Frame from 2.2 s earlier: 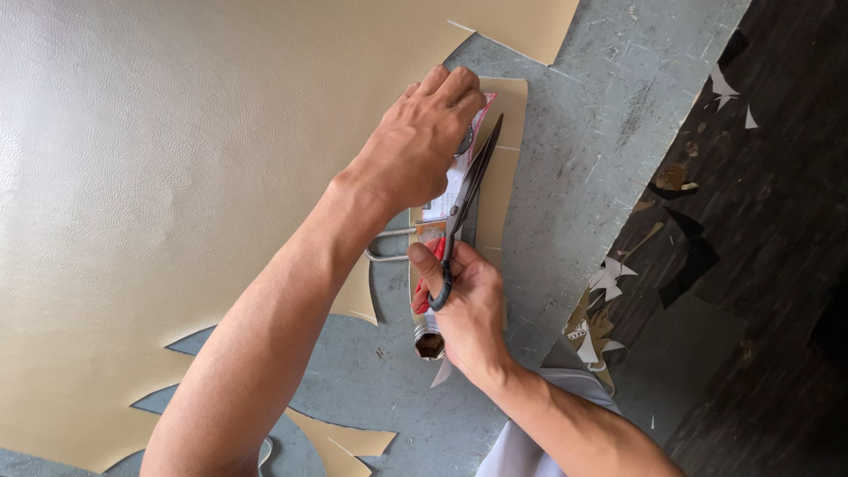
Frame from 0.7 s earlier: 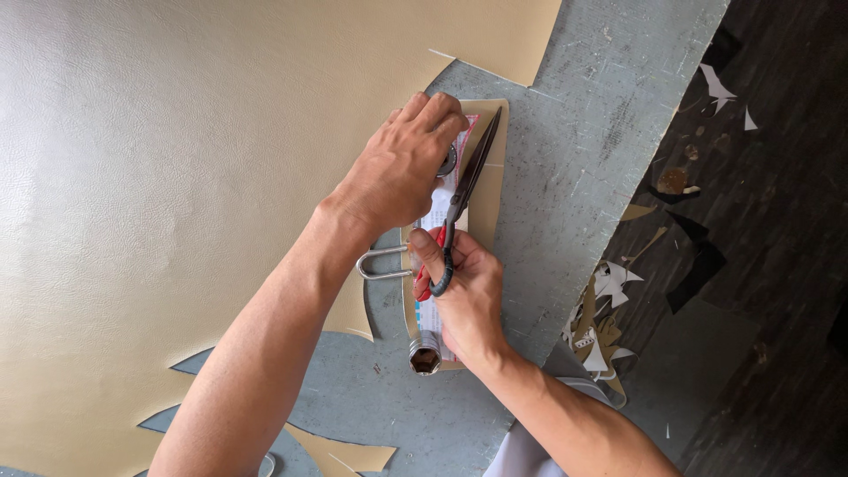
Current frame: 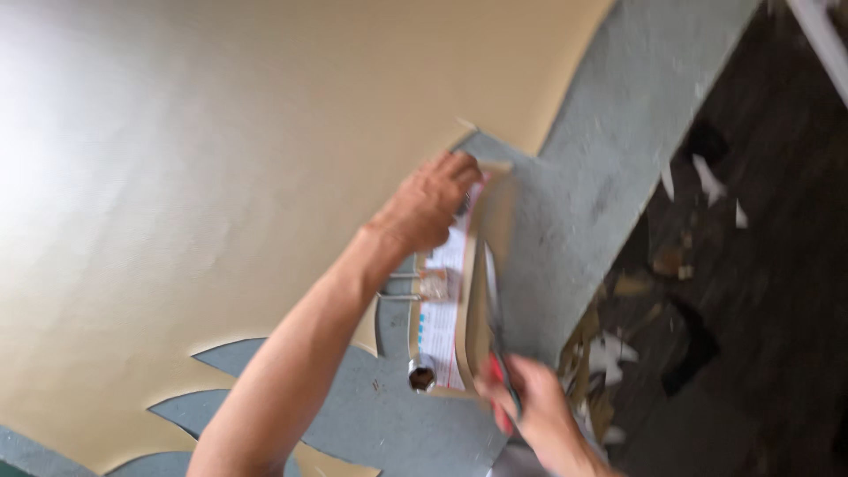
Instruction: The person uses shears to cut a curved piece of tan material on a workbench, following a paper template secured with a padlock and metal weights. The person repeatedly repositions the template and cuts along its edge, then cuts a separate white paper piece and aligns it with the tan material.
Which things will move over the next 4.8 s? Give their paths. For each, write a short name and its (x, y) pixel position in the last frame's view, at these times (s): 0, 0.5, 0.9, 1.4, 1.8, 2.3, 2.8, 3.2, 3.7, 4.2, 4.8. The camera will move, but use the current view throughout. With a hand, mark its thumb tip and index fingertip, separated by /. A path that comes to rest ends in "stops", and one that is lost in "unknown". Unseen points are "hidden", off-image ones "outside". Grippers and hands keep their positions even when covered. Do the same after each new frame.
red and black handled shears: (497, 342) (688, 180) outside outside stops
long-shackle padlock: (421, 285) (394, 285) (415, 281) (421, 266) (411, 262) (627, 67) (662, 42) stops
dark metal socket: hidden hidden hidden (387, 395) (430, 393) stops
shiny hex socket: (421, 375) (424, 369) (426, 364) (426, 331) (424, 328) (414, 341) (404, 354) stops
curved newspaper template with red outline: (444, 272) (456, 288) (440, 286) (446, 242) (446, 242) (446, 242) (459, 221) (405, 223) (389, 237) stops
curved tan piece with white backing: (450, 278) (465, 292) (455, 275) (460, 227) (460, 227) (460, 227) (460, 227) (460, 227) (482, 246) (525, 332) (525, 332)
white marking pencil: hidden outside outside outside outside outside outside outside outside (549, 246) (544, 238)
left hand: (441, 214)/(483, 178) (486, 219)/(491, 171) (476, 194)/(452, 165) (392, 369)/(365, 388) (425, 307)/(391, 328) (384, 331)/(356, 337) (480, 265)/(438, 275) (431, 272)/(415, 276) (524, 233)/(479, 244) (517, 271)/(486, 250) (523, 262)/(490, 224)
right hand: (487, 391)/(488, 388) (676, 243)/(702, 202) (686, 12)/outside (503, 140)/(473, 125) (449, 245)/(409, 265) (674, 78)/(622, 80) outside outside outside (529, 251)/(513, 249) (534, 235)/(517, 241)

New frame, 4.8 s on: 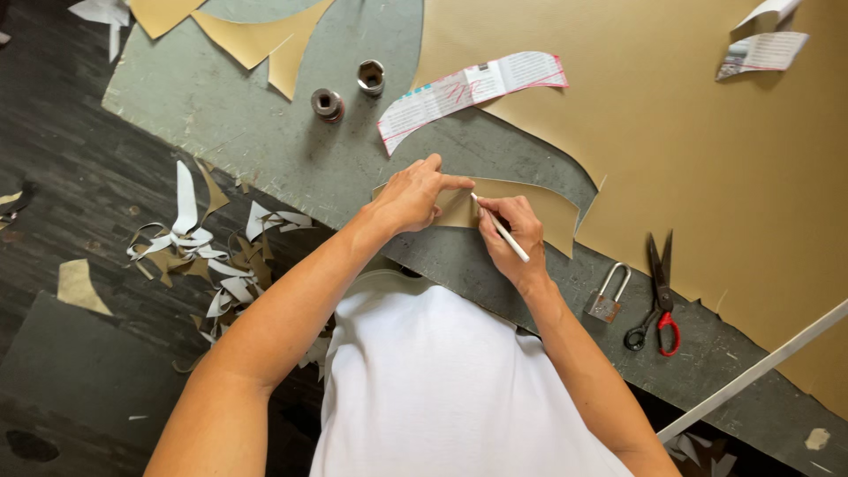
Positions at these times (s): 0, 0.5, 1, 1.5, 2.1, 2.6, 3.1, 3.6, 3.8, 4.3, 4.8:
curved tan piece with white backing: (474, 204) (474, 204) (518, 206) (504, 215) (437, 218) (416, 212) (423, 210) (418, 217) (437, 224) (460, 219) (423, 198)
white marking pencil: (501, 228) (511, 232) (588, 225) (593, 269) (477, 255) (458, 247) (462, 247) (469, 275) (471, 259) (492, 221) (580, 153)
left hand: (434, 216)/(474, 188) (433, 217)/(473, 188) (441, 218)/(477, 186) (535, 313)/(554, 229) (379, 192)/(380, 162) (372, 224)/(378, 209) (373, 225)/(384, 210) (391, 230)/(392, 232) (424, 225)/(433, 204) (451, 257)/(442, 235) (416, 237)/(405, 219)
right hand: (480, 223)/(476, 209) (492, 217)/(488, 207) (556, 211)/(564, 187) (550, 248)/(555, 232) (458, 242)/(451, 218) (446, 239)/(439, 213) (450, 238)/(443, 214) (457, 243)/(446, 224) (464, 239)/(454, 216) (500, 199)/(464, 192) (607, 164)/(600, 107)

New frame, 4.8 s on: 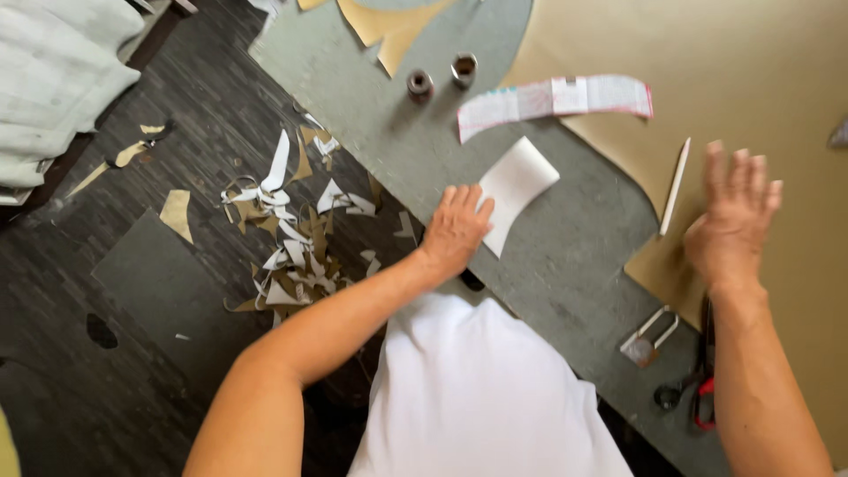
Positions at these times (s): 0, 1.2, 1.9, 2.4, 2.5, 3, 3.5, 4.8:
red and black handled shears: (702, 371) (697, 351) (585, 325) (484, 307) (486, 302) (489, 297) stops
left hand: (492, 227)/(488, 205) (477, 207)/(507, 182) (482, 211)/(515, 201) (481, 203)/(499, 214) stops
right hand: (712, 213)/(723, 150) (657, 403)/(689, 393) (526, 351)/(554, 331) (446, 362)/(453, 348) (445, 352)/(453, 338) (448, 343)/(460, 331) (441, 341)/(458, 329) (440, 337)/(456, 331)

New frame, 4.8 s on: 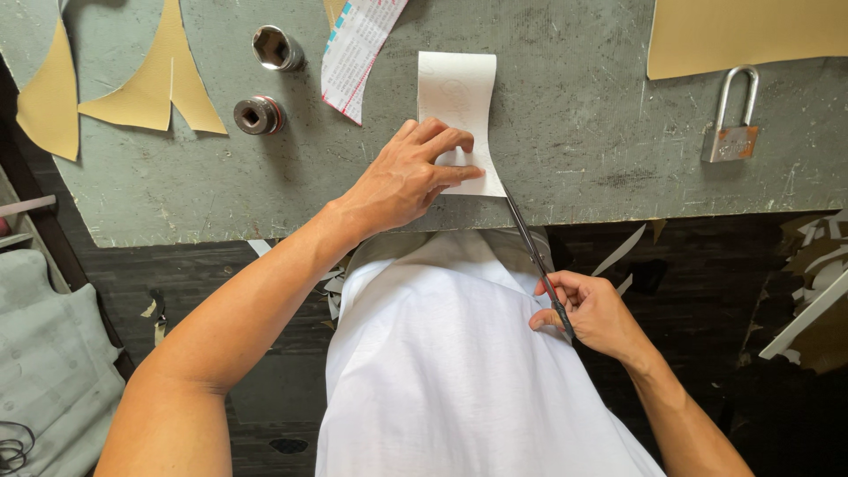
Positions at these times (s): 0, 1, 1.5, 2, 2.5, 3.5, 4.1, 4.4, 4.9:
red and black handled shears: (537, 258) (537, 258) (611, 220) (744, 210) outside outside stops
long-shackle padlock: (731, 119) (731, 119) (731, 119) (731, 119) (731, 119) (758, 146) (660, 189) stops
curved tan piece with white backing: (456, 121) (456, 121) (456, 121) (446, 144) (443, 166) (415, 157) (479, 133) (459, 133) (443, 96)
left hand: (444, 189)/(480, 177) (446, 192)/(481, 180) (459, 183)/(481, 172) (438, 131)/(424, 86) (441, 117)/(406, 87) (453, 155)/(408, 132) (522, 142)/(511, 97) (402, 112)/(373, 73) (355, 26)/outside
right hand: (529, 324)/(537, 300) (532, 322)/(537, 299) (572, 264)/(576, 252) (687, 247)/(703, 236) outside (769, 172)/(781, 110) (638, 23)/outside outside (510, 90)/(451, 43)

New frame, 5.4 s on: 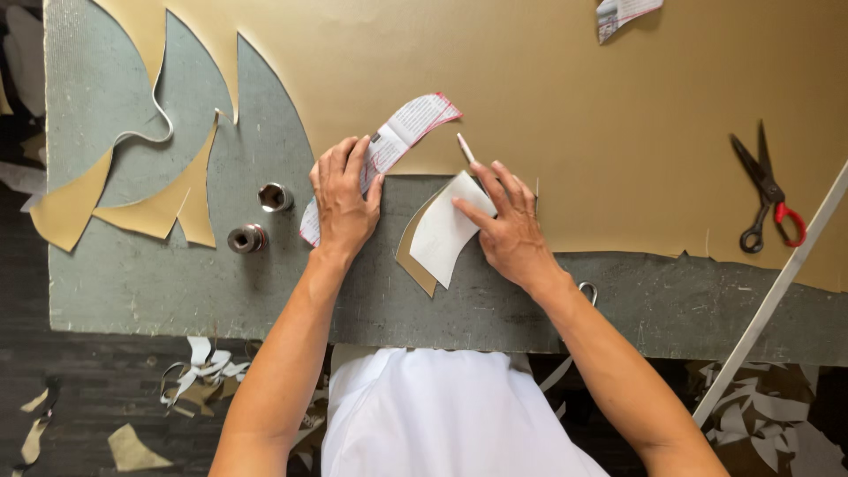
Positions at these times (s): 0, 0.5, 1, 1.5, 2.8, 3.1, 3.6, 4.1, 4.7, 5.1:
curved newspaper template with red outline: (378, 152) (378, 152) (375, 155) (462, 161) outside outside outside hidden hidden hidden
curved tan piece with white backing: (444, 232) (518, 228) (506, 267) stops
long metal ruler: (788, 272) (788, 272) (788, 272) outside outside outside outside outside outside hidden
left hand: (380, 181)/(365, 140) (386, 179)/(369, 143) (384, 173)/(379, 141) (470, 187)/(431, 146) outside outside outside outside (638, 476)/(628, 458) (595, 452)/(587, 433)
right hand: (490, 229)/(459, 203) (550, 231)/(544, 220) (657, 347)/(667, 334) (731, 413)/(774, 417) outside outside outside outside (772, 264)/(754, 245) (576, 252)/(570, 228)

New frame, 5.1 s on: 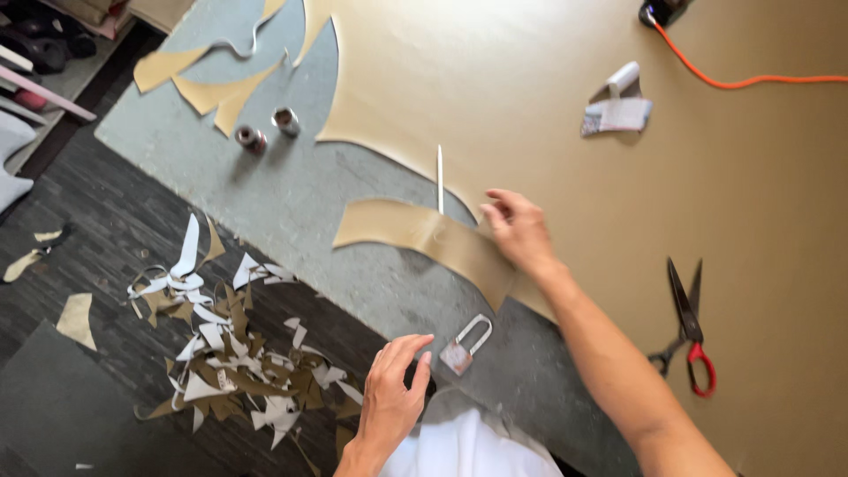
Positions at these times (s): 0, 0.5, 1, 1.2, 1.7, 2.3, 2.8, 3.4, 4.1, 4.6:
curved tan piece with white backing: (429, 235) (429, 235) (426, 222) (487, 201) (433, 106) (457, 127) (454, 125) stops
white marking pencil: (440, 180) (458, 132) (603, 199) stops
left hand: (427, 355)/(427, 335) (450, 256)/(453, 224) (443, 217)/(476, 200) (479, 164)/(498, 139) (383, 33)/(383, 19) (374, 80)/(374, 76) (371, 77)/(370, 76) (371, 74)/(368, 73) (372, 79)/(371, 77) (367, 84)/(365, 81)
right hand: (486, 208)/(490, 191) (464, 153)/(467, 132) (587, 229)/(603, 218) (539, 195)/(545, 183) (497, 139)/(502, 133) (528, 145)/(537, 142) (526, 149)/(547, 137) (467, 191)/(479, 177) (480, 178)/(503, 155) (486, 183)/(508, 162)

